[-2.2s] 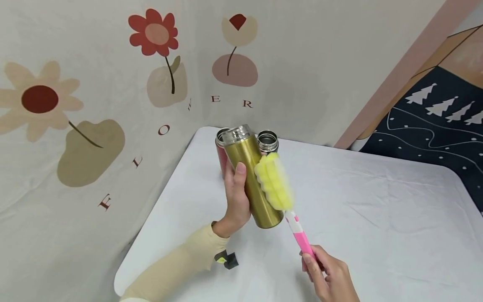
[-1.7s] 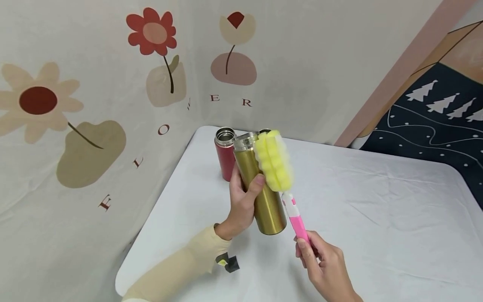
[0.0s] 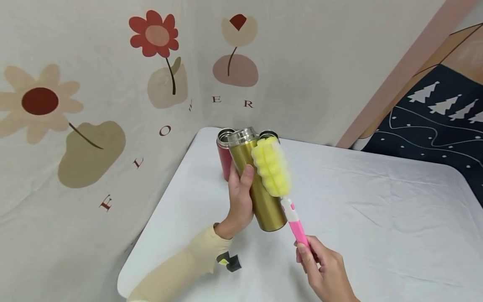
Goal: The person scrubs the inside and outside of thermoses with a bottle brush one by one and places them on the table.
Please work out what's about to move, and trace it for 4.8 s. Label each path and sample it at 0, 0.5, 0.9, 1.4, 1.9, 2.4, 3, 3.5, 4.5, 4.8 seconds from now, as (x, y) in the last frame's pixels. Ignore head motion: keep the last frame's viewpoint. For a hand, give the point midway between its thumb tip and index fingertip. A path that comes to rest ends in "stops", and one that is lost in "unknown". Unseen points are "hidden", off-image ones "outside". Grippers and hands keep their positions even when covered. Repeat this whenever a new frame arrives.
gold thermos: (259, 181) (235, 163) (236, 165) (263, 189) (246, 175) (236, 168) (254, 182) (261, 186) (240, 169) (257, 182)
bottle brush with yellow sponge and pink handle: (289, 207) (292, 231) (293, 230) (293, 206) (287, 215) (294, 231) (291, 219) (291, 212) (292, 230) (294, 219)
left hand: (242, 157) (228, 146) (227, 148) (253, 169) (232, 150) (227, 148) (236, 157) (249, 164) (231, 153) (245, 164)
right hand: (292, 250) (297, 269) (299, 268) (294, 251) (289, 258) (298, 270) (294, 259) (291, 253) (295, 268) (293, 260)

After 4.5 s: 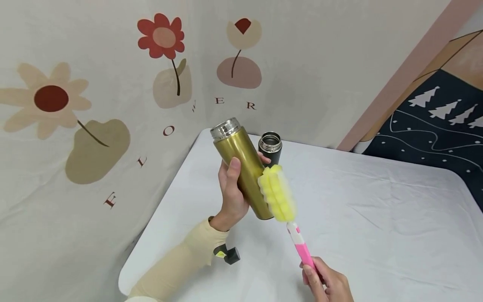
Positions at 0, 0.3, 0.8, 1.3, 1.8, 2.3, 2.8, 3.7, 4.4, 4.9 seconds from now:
gold thermos: (244, 169) (260, 182) (265, 186) (245, 169) (249, 171) (269, 186) (255, 177) (253, 175) (268, 194) (240, 170)
bottle brush with yellow sponge and pink handle: (294, 231) (296, 220) (293, 209) (293, 231) (295, 228) (298, 209) (292, 222) (298, 228) (296, 207) (294, 226)
left hand: (236, 153) (249, 164) (250, 159) (232, 148) (233, 145) (258, 167) (242, 151) (238, 148) (264, 170) (232, 145)
right hand: (296, 268) (295, 260) (293, 253) (293, 270) (295, 268) (297, 254) (290, 262) (299, 268) (294, 252) (299, 267)

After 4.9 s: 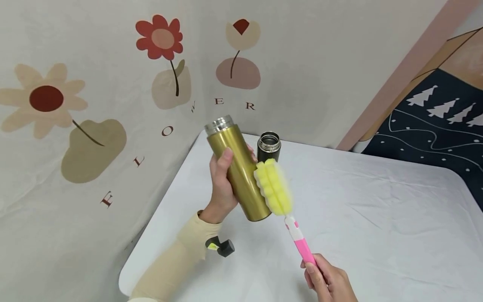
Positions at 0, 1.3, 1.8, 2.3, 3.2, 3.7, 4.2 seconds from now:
gold thermos: (239, 170) (231, 163) (228, 163) (229, 169) (239, 168) (273, 171) (316, 163)
bottle brush with yellow sponge and pink handle: (293, 226) (308, 241) (312, 242) (316, 243) (311, 250) (348, 253) (384, 256)
left hand: (230, 145) (217, 140) (214, 142) (216, 146) (225, 149) (264, 152) (317, 147)
right hand: (298, 266) (331, 272) unknown

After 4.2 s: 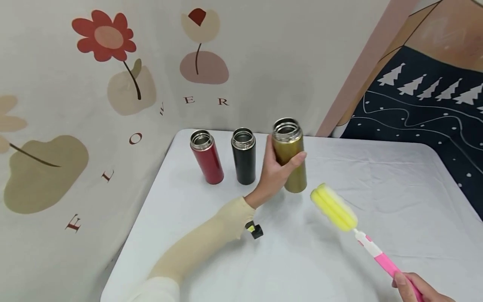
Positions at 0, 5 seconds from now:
gold thermos: (291, 157) (337, 157)
black thermos: (244, 157) (251, 207)
left hand: (290, 140) (267, 207)

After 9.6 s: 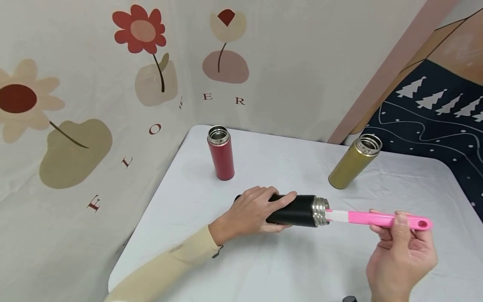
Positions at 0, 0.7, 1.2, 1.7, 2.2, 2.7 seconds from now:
bottle brush with yellow sponge and pink handle: (349, 217) (385, 223) (386, 220) (387, 218) (354, 217) (329, 219)
left hand: (286, 212) (276, 212) (276, 210) (276, 208) (283, 211) (287, 211)
right hand: (392, 213) (440, 220) unknown

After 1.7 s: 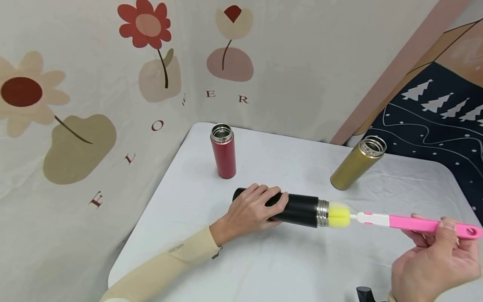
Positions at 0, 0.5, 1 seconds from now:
bottle brush with yellow sponge and pink handle: (391, 221) (358, 219) (333, 220)
black thermos: (281, 206) (290, 213) (293, 213)
left hand: (279, 207) (286, 211) (290, 212)
right hand: (445, 218) (407, 216) (371, 219)

